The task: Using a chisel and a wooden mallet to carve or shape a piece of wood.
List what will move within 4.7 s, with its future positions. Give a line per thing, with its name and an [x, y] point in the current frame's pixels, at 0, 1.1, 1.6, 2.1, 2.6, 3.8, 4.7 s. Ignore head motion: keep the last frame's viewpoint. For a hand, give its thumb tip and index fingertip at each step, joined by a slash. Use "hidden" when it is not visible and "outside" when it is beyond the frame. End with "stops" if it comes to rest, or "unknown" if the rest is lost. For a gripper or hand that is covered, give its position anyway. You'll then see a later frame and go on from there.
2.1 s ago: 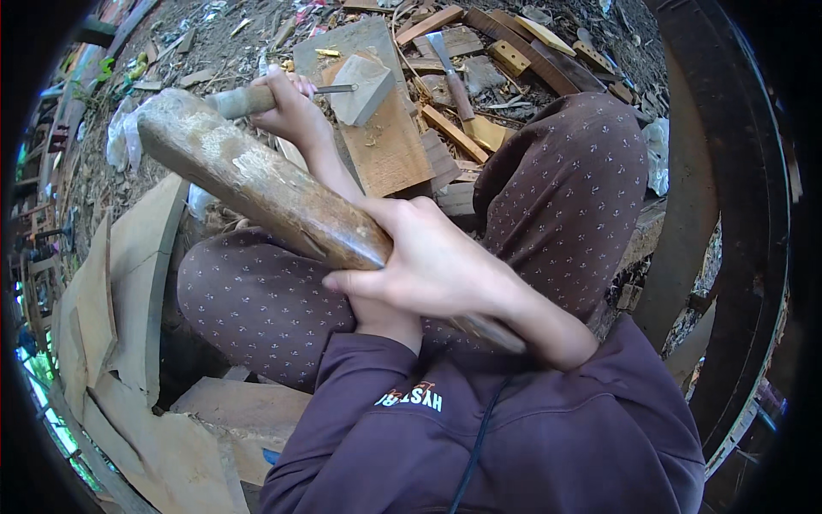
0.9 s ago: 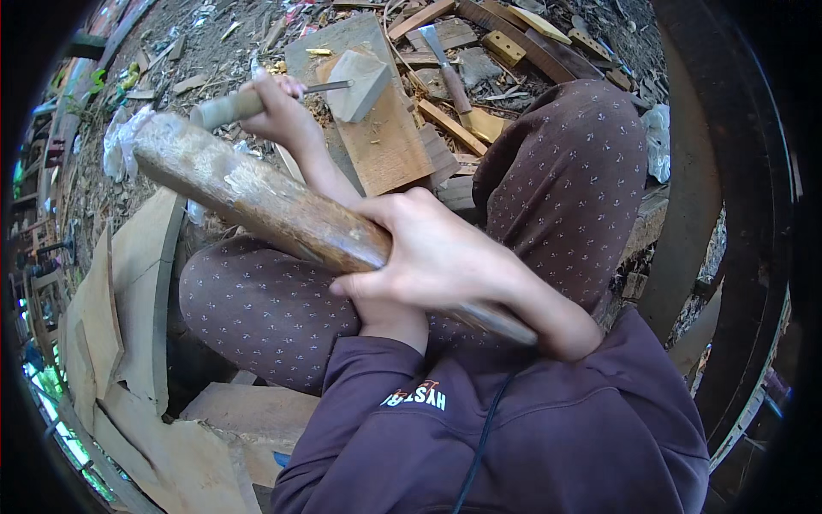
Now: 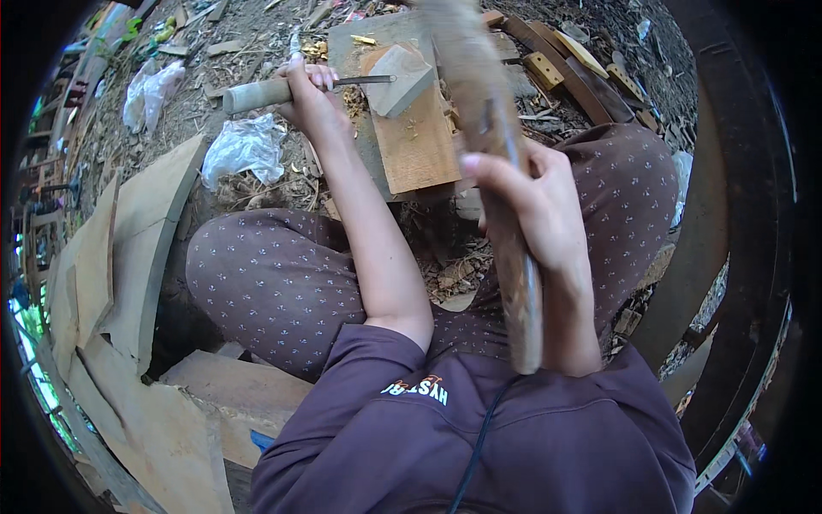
wooden club mallet: [495, 148] [493, 150] [486, 150] [473, 153] [473, 155] [444, 117] [477, 103]
chisel with pale round handle: [293, 89] [309, 52] [301, 82] [303, 80] [309, 77] [344, 66] [405, 54]
left hand: [299, 56]/[301, 72] [335, 24]/[321, 24] [286, 41]/[298, 63] [291, 40]/[305, 58] [302, 36]/[312, 58] [342, 40]/[354, 53] [407, 29]/[403, 52]
right hand: [475, 164]/[481, 170] [474, 157]/[481, 169] [468, 164]/[468, 168] [459, 169]/[459, 171] [457, 171]/[461, 174] [434, 303]/[434, 232] [461, 255]/[476, 231]

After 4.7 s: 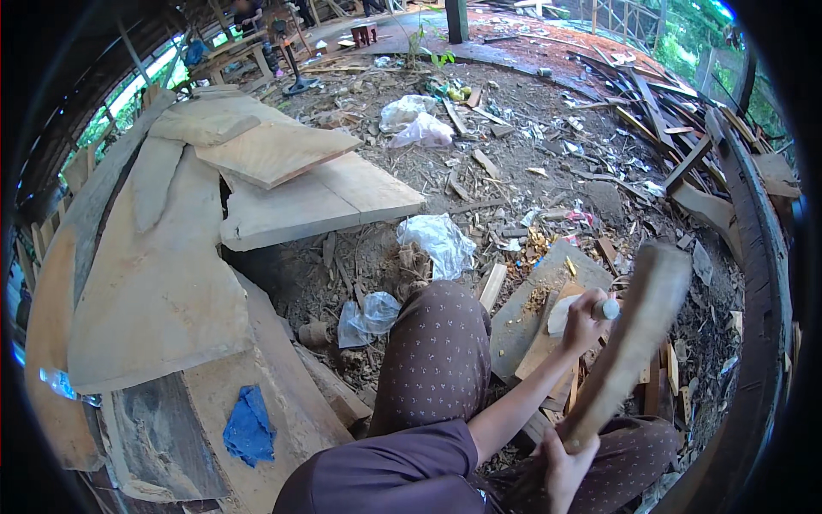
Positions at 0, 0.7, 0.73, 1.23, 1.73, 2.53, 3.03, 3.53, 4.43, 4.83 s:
wooden club mallet: [616, 366] [633, 395] [621, 388] [599, 378] [615, 377] [612, 380] [651, 415] [664, 445] [656, 420] [635, 410]
chisel with pale round handle: [598, 311] [599, 314] [599, 315] [599, 313] [600, 318] [601, 319] [608, 321] [615, 328] [601, 333] [609, 328]
left hand: [611, 299]/[598, 309] [614, 304]/[603, 310] [614, 305]/[603, 310] [614, 307]/[603, 310] [616, 307]/[605, 311] [617, 312]/[602, 317] [627, 310]/[615, 317] [631, 316]/[619, 323] [620, 319]/[608, 328] [630, 319]/[617, 322]
right hand: [549, 430]/[564, 424] [545, 439]/[558, 432] [542, 435]/[554, 430] [539, 439]/[552, 432] [553, 440]/[569, 431] [550, 443]/[562, 444] [561, 461]/[567, 458] [549, 464]/[560, 456] [573, 462]/[581, 455] [584, 448]/[585, 443]

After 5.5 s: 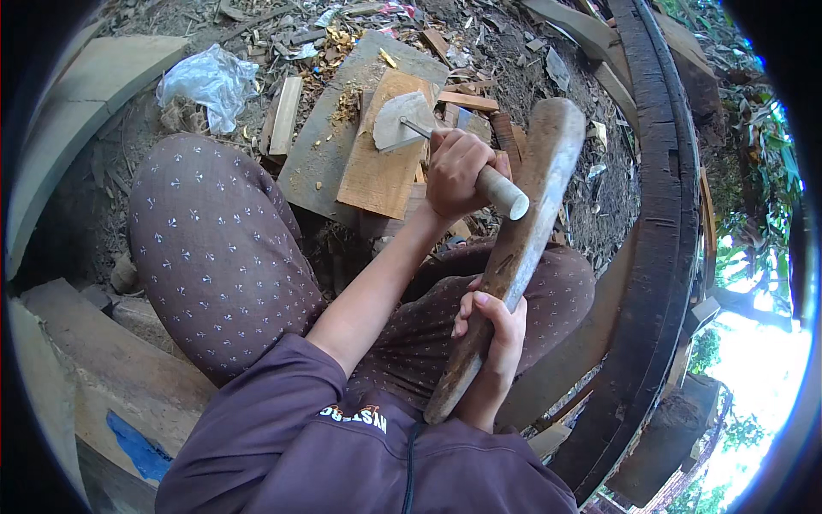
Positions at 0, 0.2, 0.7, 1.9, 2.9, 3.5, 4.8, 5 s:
wooden club mallet: [516, 251] [590, 277] [632, 330] [489, 260] [518, 197] [539, 205] [551, 206] [578, 210]
chisel with pale round handle: [478, 173] [485, 172] [485, 167] [437, 132] [295, 67] [367, 83] [487, 132] [483, 123]
small pale curved wood block: [402, 122] [402, 122] [402, 122] [402, 122] [415, 101] [397, 103] stops
left hand: [505, 157]/[489, 168] [510, 155]/[495, 165] [508, 151]/[493, 160] [496, 157]/[480, 157] [301, 39]/[305, 48] [391, 56]/[385, 66] [514, 122]/[511, 114] [510, 113]/[507, 105]
right hand: [482, 295]/[478, 287] [499, 335]/[505, 306] [517, 378]/[527, 349] [447, 351]/[459, 338] [492, 200]/[515, 187] [523, 207]/[536, 193] [542, 227]/[547, 205] [558, 232]/[560, 215]

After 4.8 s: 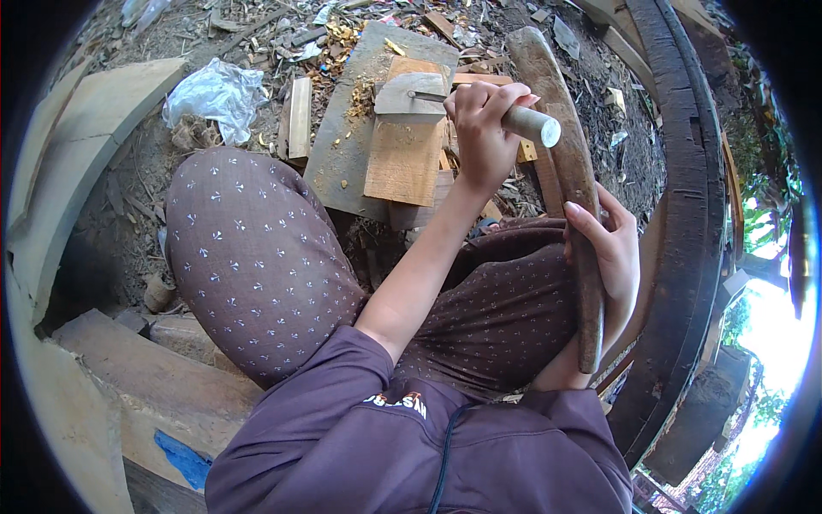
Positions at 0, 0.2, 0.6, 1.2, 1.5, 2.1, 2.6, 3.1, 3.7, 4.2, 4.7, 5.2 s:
wooden club mallet: [577, 186] [603, 189] [587, 225] [659, 268] [593, 232] [644, 266] [616, 246] [544, 229] [552, 221] [637, 278] [599, 242] [544, 224]
chisel with pale round handle: [503, 116] [498, 106] [500, 104] [501, 92] [491, 92] [492, 95] [489, 91] [484, 94] [489, 100] [506, 106] stops
left hand: [530, 103]/[526, 95] [524, 94]/[521, 86] [523, 90]/[521, 84] [522, 78]/[517, 77] [514, 81]/[510, 76] [519, 78]/[511, 75] [507, 85]/[505, 76] [506, 80]/[503, 74] [508, 87]/[508, 79] [517, 97]/[524, 88] [517, 101]/[523, 91] [513, 101]/[520, 96]
right hand: [570, 209]/[572, 185] [586, 214]/[586, 195] [560, 310]/[551, 268] [598, 307]/[601, 269] [552, 282]/[555, 266] [572, 284]/[571, 269] [527, 271]/[530, 265] [501, 265]/[507, 262] [507, 266]/[503, 267] [543, 284]/[543, 271] [531, 269]/[528, 267] [494, 268]/[498, 270]

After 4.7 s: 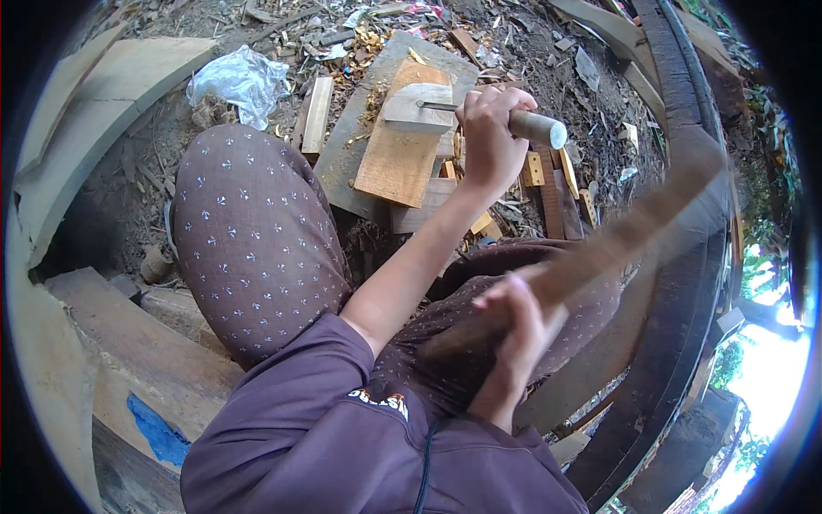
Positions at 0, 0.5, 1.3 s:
wooden club mallet: [591, 261] [538, 240] [529, 242]
right hand: [520, 281]/[518, 280] [483, 278]/[488, 281] [484, 277]/[485, 281]

